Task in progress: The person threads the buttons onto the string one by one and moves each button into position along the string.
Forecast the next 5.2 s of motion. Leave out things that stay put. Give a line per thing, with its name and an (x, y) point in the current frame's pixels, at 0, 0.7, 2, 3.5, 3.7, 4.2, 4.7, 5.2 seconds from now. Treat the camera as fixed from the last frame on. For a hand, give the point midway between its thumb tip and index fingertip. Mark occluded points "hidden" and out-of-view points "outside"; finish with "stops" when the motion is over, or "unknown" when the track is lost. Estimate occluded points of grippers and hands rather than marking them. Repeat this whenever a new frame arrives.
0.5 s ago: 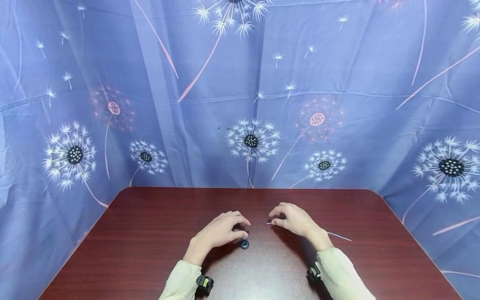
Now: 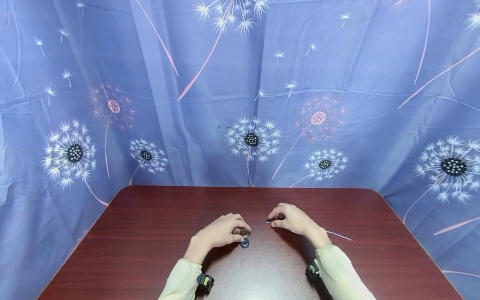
thin lilac string: (335, 234) (333, 233) (333, 234) (326, 236) (325, 236) (261, 213) (259, 213) (258, 215)
brown button: (245, 234) (244, 236) (241, 227) (248, 216) (249, 215) (249, 212) stops
left hand: (250, 236) (247, 237) (246, 228) (253, 217) (253, 216) (254, 214) stops
right hand: (272, 223) (274, 224) (274, 216) (270, 218) (269, 217) (267, 214) (264, 215) (262, 217)

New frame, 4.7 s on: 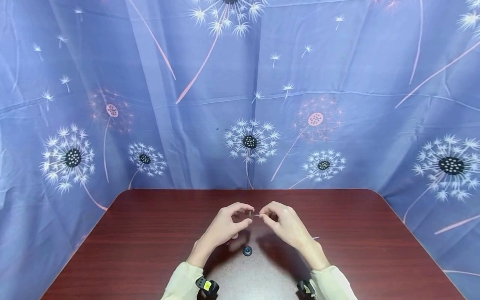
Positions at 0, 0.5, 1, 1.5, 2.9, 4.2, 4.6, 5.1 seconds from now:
thin lilac string: (257, 215) (256, 217) (255, 216) (255, 218) (309, 239) stops

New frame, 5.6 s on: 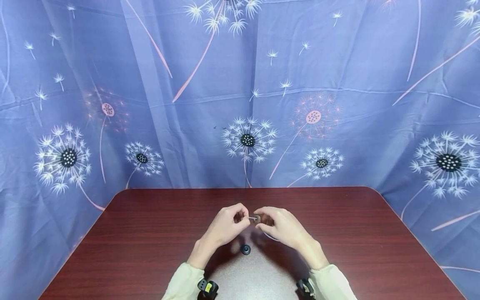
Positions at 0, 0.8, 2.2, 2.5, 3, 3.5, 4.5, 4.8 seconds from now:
thin lilac string: (270, 238) (258, 221) (266, 225) (267, 224) (267, 228) (267, 231) stops
brown button: (257, 219) (266, 228) (280, 233) (283, 233) (280, 237) stops
right hand: (258, 219) (267, 229) (281, 236) (284, 236) (288, 236) (267, 218) (255, 220) (256, 220)

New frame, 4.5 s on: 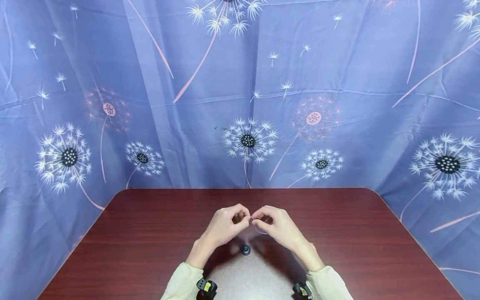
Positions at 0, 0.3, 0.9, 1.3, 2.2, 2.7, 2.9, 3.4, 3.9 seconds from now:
left hand: (250, 219) (250, 219) (250, 221) (254, 220) (253, 238) (252, 243) (251, 246) (249, 253) (249, 254)
right hand: (255, 221) (256, 220) (260, 219) (262, 218) (264, 217) stops

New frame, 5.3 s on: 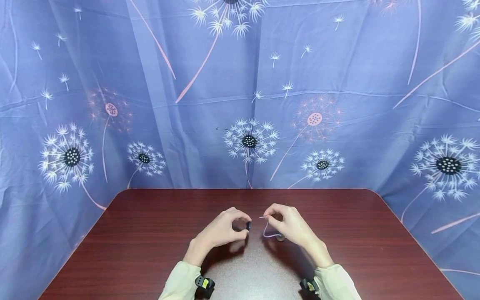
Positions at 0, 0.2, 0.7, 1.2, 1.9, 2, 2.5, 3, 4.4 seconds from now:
dark blue button: (248, 226) (250, 220) (252, 217) (253, 216) stops
left hand: (251, 227) (252, 221) (254, 219) stops

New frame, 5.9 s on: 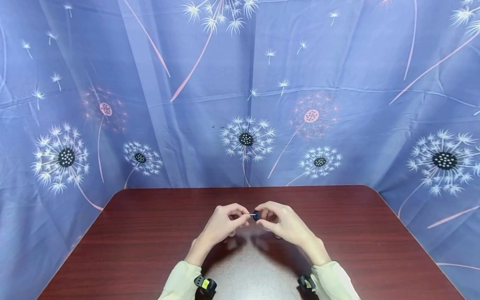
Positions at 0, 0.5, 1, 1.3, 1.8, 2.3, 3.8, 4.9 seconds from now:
thin lilac string: (251, 215) (252, 219) (254, 223) (256, 225) (260, 226) (259, 231) (252, 222) (254, 223)
dark blue button: (257, 215) (259, 221) (262, 227) (265, 232) (272, 234) (269, 237) stops
right hand: (259, 217) (261, 221) (265, 228) (267, 232) (275, 236) (275, 233) (256, 223) (259, 223)

